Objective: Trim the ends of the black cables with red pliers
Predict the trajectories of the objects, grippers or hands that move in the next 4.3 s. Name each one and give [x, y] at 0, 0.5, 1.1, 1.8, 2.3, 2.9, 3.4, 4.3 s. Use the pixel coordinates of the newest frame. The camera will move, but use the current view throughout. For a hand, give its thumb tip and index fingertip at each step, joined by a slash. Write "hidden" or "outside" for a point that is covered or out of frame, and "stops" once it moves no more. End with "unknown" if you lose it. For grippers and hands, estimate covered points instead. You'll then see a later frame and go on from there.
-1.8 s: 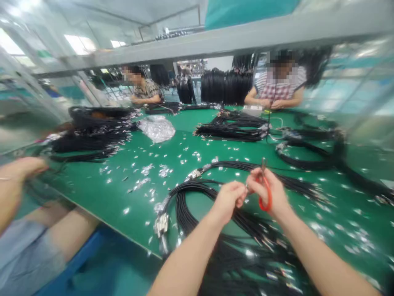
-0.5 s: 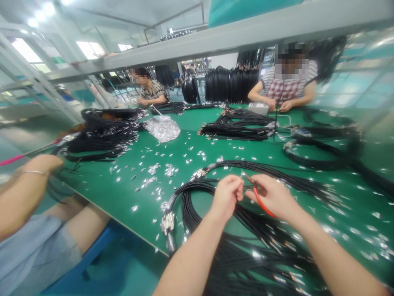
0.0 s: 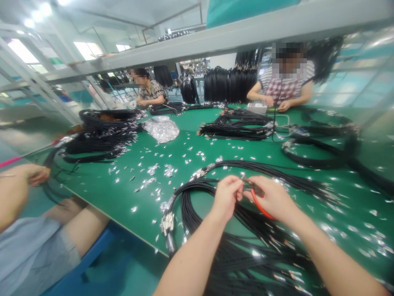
red-handled cutters: [258, 200] [267, 195] [262, 202] [279, 220] [259, 195] [254, 192] [256, 195] [258, 201]
black cable: [241, 183] [238, 181] [249, 197] [254, 191] [240, 181] [236, 180] [237, 184] [233, 181]
left hand: [244, 182]/[241, 185] [240, 178]/[238, 182] [256, 202]/[254, 202] [251, 190]/[253, 193] [241, 182]/[238, 184] [234, 175]/[235, 176] [237, 177]/[237, 178] [235, 175]/[234, 180]
right hand: [246, 193]/[248, 186] [253, 188]/[254, 181] [257, 199]/[256, 204] [268, 220]/[265, 209] [242, 188]/[245, 181] [235, 186]/[242, 181] [238, 189]/[243, 183] [242, 193]/[253, 206]

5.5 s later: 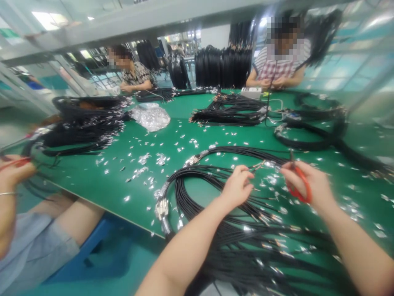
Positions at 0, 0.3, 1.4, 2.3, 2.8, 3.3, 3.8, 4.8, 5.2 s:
red-handled cutters: [298, 179] [298, 186] [260, 165] [255, 162] [255, 165] [250, 169] [246, 176] [245, 167] [252, 187]
black cable: [253, 169] [255, 174] [238, 163] [237, 163] [237, 165] [231, 161] [229, 159] [232, 166] [237, 183]
left hand: [250, 185]/[255, 179] [254, 190]/[256, 192] [239, 166]/[238, 167] [238, 164]/[238, 169] [238, 164]/[235, 169] [231, 158]/[231, 161] [229, 159]/[228, 162] [236, 167]/[233, 169] [241, 186]/[240, 190]
right hand: [279, 171]/[283, 172] [279, 184]/[282, 171] [240, 158]/[241, 152] [241, 156]/[244, 150] [238, 156]/[241, 152] [238, 162]/[237, 157] [235, 169]/[235, 162] [244, 165]/[232, 165] [249, 185]/[244, 188]

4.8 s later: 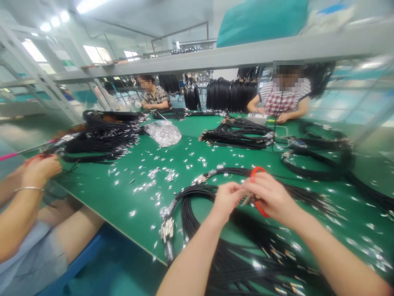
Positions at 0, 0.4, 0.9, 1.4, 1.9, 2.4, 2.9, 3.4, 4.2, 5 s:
red-handled cutters: [256, 193] [263, 215] [280, 211] [275, 198] [252, 197] [257, 198] [264, 212] [269, 219] [320, 223] [320, 232]
black cable: [243, 191] [247, 208] [265, 210] [243, 187] [240, 184] [243, 184] [240, 189] [244, 191] hidden hidden
black cable: hidden hidden hidden hidden hidden hidden hidden hidden [272, 226] [286, 223]
left hand: [247, 192]/[243, 194] [251, 213]/[250, 216] [264, 208]/[266, 212] [242, 189]/[243, 191] [239, 185]/[239, 180] [241, 186]/[242, 192] [239, 183]/[238, 189] [242, 187]/[243, 193] [274, 230]/[270, 227] [282, 229]/[282, 229]
right hand: [255, 191]/[243, 189] [259, 212]/[253, 215] [267, 207]/[264, 200] [257, 189]/[264, 187] [234, 192]/[241, 186] [238, 191]/[245, 186] [248, 201]/[253, 217] [255, 200]/[251, 214] [309, 218]/[306, 202] [311, 229]/[307, 205]

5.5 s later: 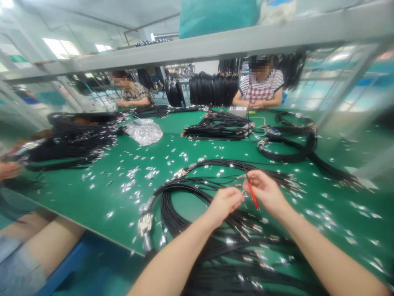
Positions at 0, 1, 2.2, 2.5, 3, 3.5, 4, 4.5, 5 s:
red-handled cutters: [252, 193] [242, 186] [243, 200] [243, 201] [246, 200] [243, 196] [243, 216] [246, 221] [251, 195]
black cable: [243, 190] [233, 186] [227, 184] [227, 185] [228, 185] [230, 190] [226, 207] [231, 212] [241, 199]
left hand: [243, 194]/[242, 200] [237, 190]/[232, 193] [228, 185]/[223, 186] [229, 186]/[223, 188] [228, 186]/[224, 187] [235, 192]/[231, 195] [240, 217]/[241, 216] [239, 221]/[242, 223] [237, 198]/[242, 201]
right hand: [245, 185]/[248, 178] [235, 181]/[239, 174] [236, 195]/[234, 186] [236, 194]/[233, 186] [236, 195]/[234, 188] [242, 191]/[228, 188] [240, 210]/[229, 210] [242, 214]/[231, 215] [243, 201]/[239, 190]

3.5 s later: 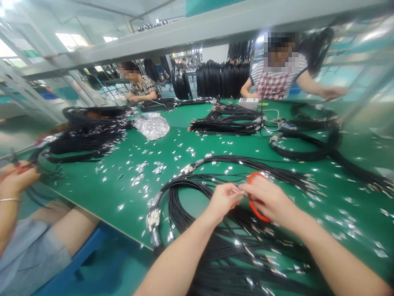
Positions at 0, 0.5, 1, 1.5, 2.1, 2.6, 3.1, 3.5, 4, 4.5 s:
red-handled cutters: [255, 199] [255, 220] [259, 226] [264, 198] [263, 207] [258, 201] [251, 209] [251, 203] [253, 203] [257, 197]
black cable: [240, 192] [236, 209] [241, 215] [253, 202] [221, 177] [236, 184] [237, 189] stops
left hand: [246, 194]/[241, 196] [251, 220]/[252, 219] [250, 225]/[253, 227] [248, 201]/[254, 203] [221, 174]/[218, 177] [233, 184]/[232, 187] [236, 187]/[232, 187] [236, 188]/[234, 183] [232, 184]/[232, 184] [233, 183]/[230, 188]
right hand: [255, 194]/[238, 190] [251, 214]/[239, 213] [254, 218]/[241, 219] [255, 204]/[250, 192] [249, 211]/[246, 197] [241, 193]/[243, 183] [239, 198]/[240, 191] [234, 196]/[240, 189] [236, 195]/[242, 188] [241, 192]/[246, 184]

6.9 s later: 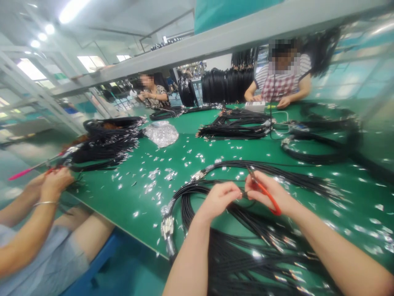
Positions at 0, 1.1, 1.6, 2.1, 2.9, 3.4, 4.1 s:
red-handled cutters: [264, 193] [256, 196] [258, 198] [260, 196] [261, 205] [258, 204] [270, 193]
black cable: [243, 193] [245, 183] [247, 183] [240, 184] [239, 188] [238, 187] [251, 189]
left hand: [241, 194]/[243, 199] [242, 185]/[247, 193] [246, 187]/[247, 195] [235, 180]/[238, 186] [233, 180]/[238, 189] [233, 179]/[238, 185] [252, 192]/[255, 194]
right hand: [249, 191]/[251, 187] [252, 187]/[243, 184] [249, 186]/[247, 183] [253, 185]/[251, 184] [252, 194]/[255, 194] [256, 192]/[258, 197] [252, 187]/[254, 176]

